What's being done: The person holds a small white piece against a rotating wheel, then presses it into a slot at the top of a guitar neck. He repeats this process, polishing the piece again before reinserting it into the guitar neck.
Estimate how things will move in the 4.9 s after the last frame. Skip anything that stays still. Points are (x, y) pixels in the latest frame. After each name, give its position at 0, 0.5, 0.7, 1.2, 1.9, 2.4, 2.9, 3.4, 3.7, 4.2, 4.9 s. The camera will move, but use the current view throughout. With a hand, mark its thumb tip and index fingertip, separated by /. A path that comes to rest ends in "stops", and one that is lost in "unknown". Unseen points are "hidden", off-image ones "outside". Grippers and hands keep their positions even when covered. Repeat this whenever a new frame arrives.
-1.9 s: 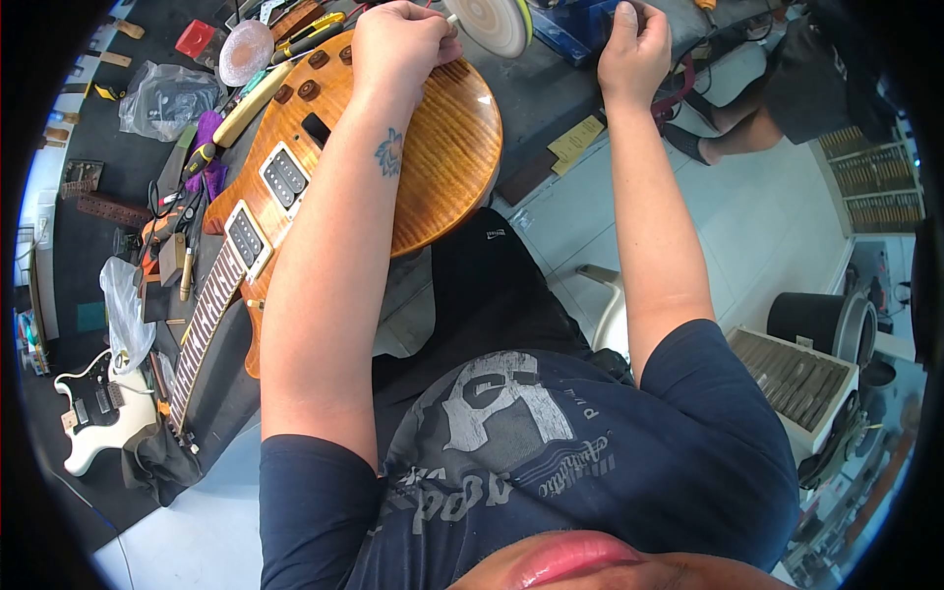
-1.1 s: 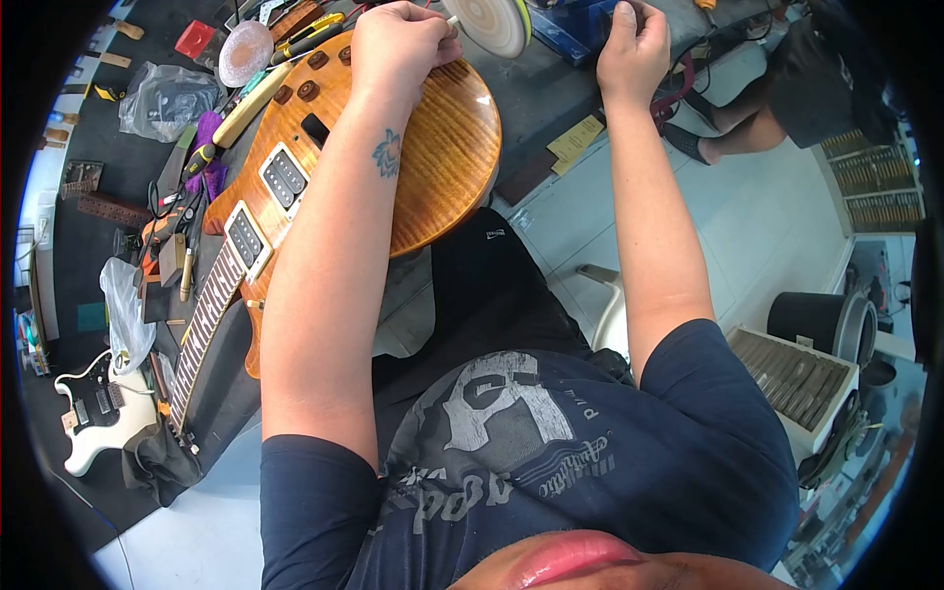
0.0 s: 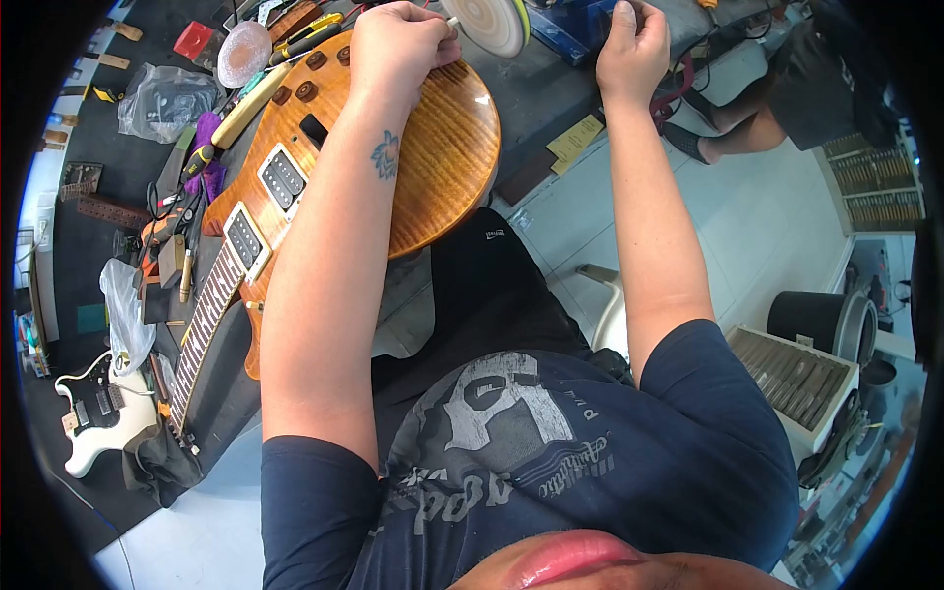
small white guitar nut: (451, 22) (450, 20) (449, 19) (466, 26) (465, 25) (461, 21) (367, 0) (197, 300) (178, 407) (189, 450) (190, 468)
left hand: (450, 21)/(446, 25) (446, 19)/(444, 24) (446, 19)/(442, 23) (463, 29)/(460, 28) (466, 23)/(456, 30) (460, 19)/(452, 25) (338, 15)/(348, 12) (177, 308)/(170, 283) (173, 392)/(172, 372) (185, 443)/(182, 426) (201, 474)/(181, 465)

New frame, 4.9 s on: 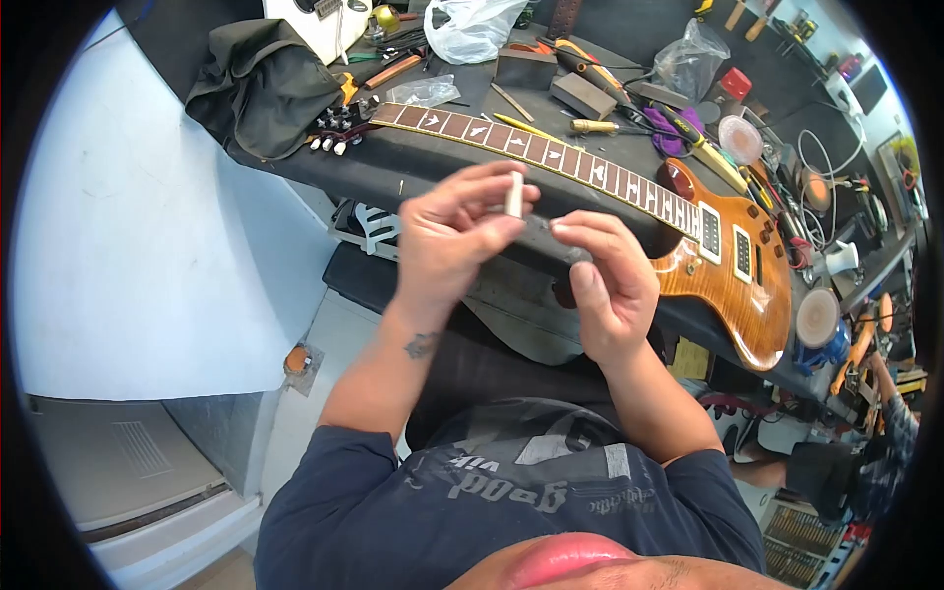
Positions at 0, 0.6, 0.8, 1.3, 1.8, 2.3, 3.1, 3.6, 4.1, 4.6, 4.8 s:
small white guitar nut: (515, 195) (373, 111) stops
left hand: (508, 218)/(513, 174) (364, 124)/(370, 108) (368, 124)/(374, 108) stops
right hand: (567, 266)/(560, 238) (477, 241)/(479, 213) (472, 238)/(478, 211) (467, 238)/(477, 209) stops

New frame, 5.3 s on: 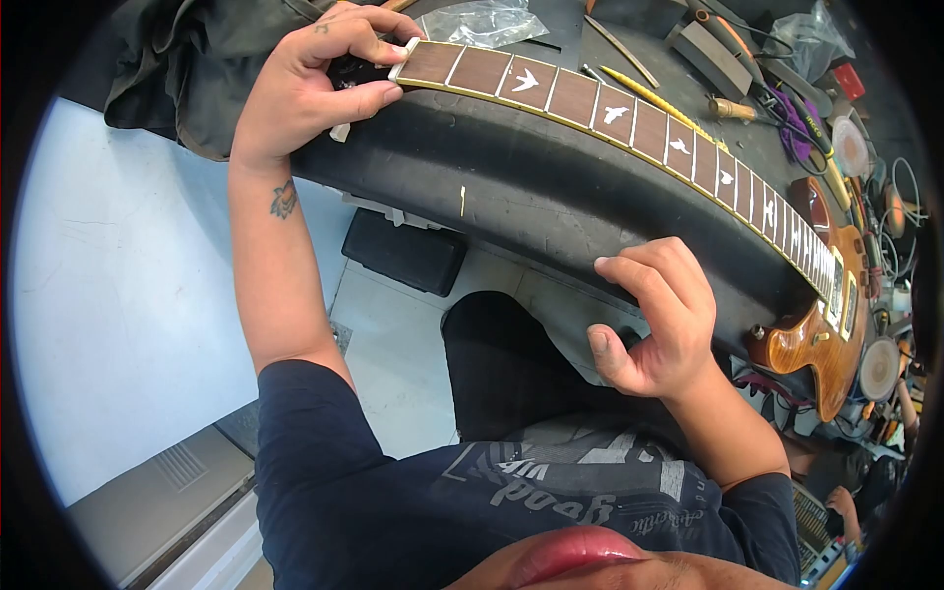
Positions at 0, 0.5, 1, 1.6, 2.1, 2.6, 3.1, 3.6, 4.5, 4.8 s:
small white guitar nut: (404, 59) (404, 59) (404, 59) (404, 59) (350, 21) (831, 369) (880, 370) (877, 354) stops
left hand: (388, 92)/(405, 65) (390, 93)/(411, 65) (393, 94)/(407, 65) (393, 92)/(404, 66) (345, 65)/(338, 29) (822, 380)/(832, 370) (878, 378)/(877, 366) (879, 353)/(879, 348) (873, 350)/(871, 349) (873, 348)/(870, 348)
right hand: (590, 326)/(612, 271) (592, 327)/(613, 267) (589, 323)/(612, 271) (593, 326)/(615, 273) (608, 339)/(631, 294) (853, 466)/(859, 455) (863, 405)/(862, 401) (864, 403)/(859, 403) (858, 407)/(860, 411) (859, 408)/(860, 411)

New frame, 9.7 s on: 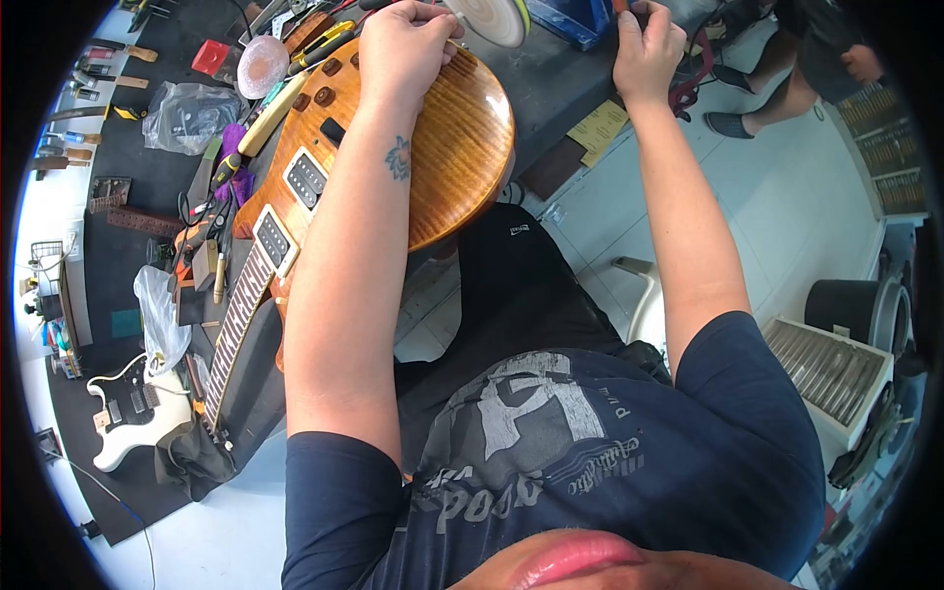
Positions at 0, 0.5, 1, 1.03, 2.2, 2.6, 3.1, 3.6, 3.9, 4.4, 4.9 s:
small white guitar nut: (460, 16) (459, 16) (463, 19) (463, 19) (457, 13) (357, 2) (161, 284) (205, 378) (208, 414) (206, 425) (202, 438)
left hand: (449, 19)/(454, 23) (450, 20)/(454, 23) (454, 23)/(457, 26) (454, 23)/(458, 26) (450, 18)/(452, 19) (342, 18)/(346, 7) (155, 303)/(151, 283) (207, 393)/(204, 369) (223, 440)/(197, 408) (217, 432)/(199, 424) (207, 442)/(199, 441)
right hand: (626, 15)/(636, 6) (627, 14)/(637, 7) (627, 14)/(637, 7) (627, 14)/(637, 7) (633, 15)/(639, 9) (630, 5)/(630, 7) (526, 62)/(540, 13) (244, 399)/(181, 376) (234, 437)/(194, 384) (273, 441)/(212, 423) (287, 445)/(265, 443)

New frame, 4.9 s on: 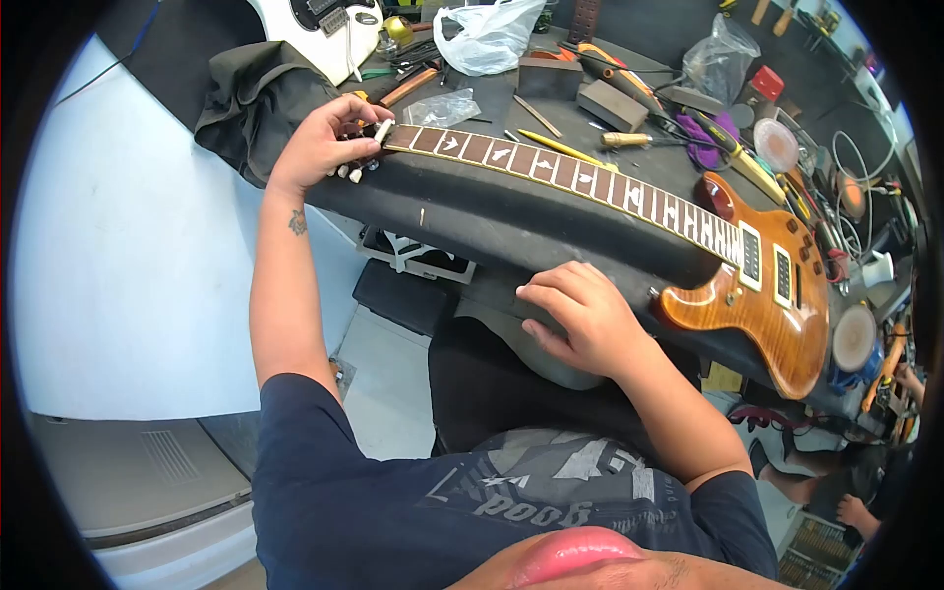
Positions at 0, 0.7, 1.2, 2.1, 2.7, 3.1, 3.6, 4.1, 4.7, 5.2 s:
right hand: (537, 326)/(533, 294) (518, 297)/(521, 261) (512, 294)/(519, 260) (509, 292)/(518, 259) (512, 298)/(519, 262) (522, 311)/(537, 279) (518, 308)/(537, 280) (508, 294)/(514, 264) (501, 290)/(513, 263) (501, 290)/(513, 263)

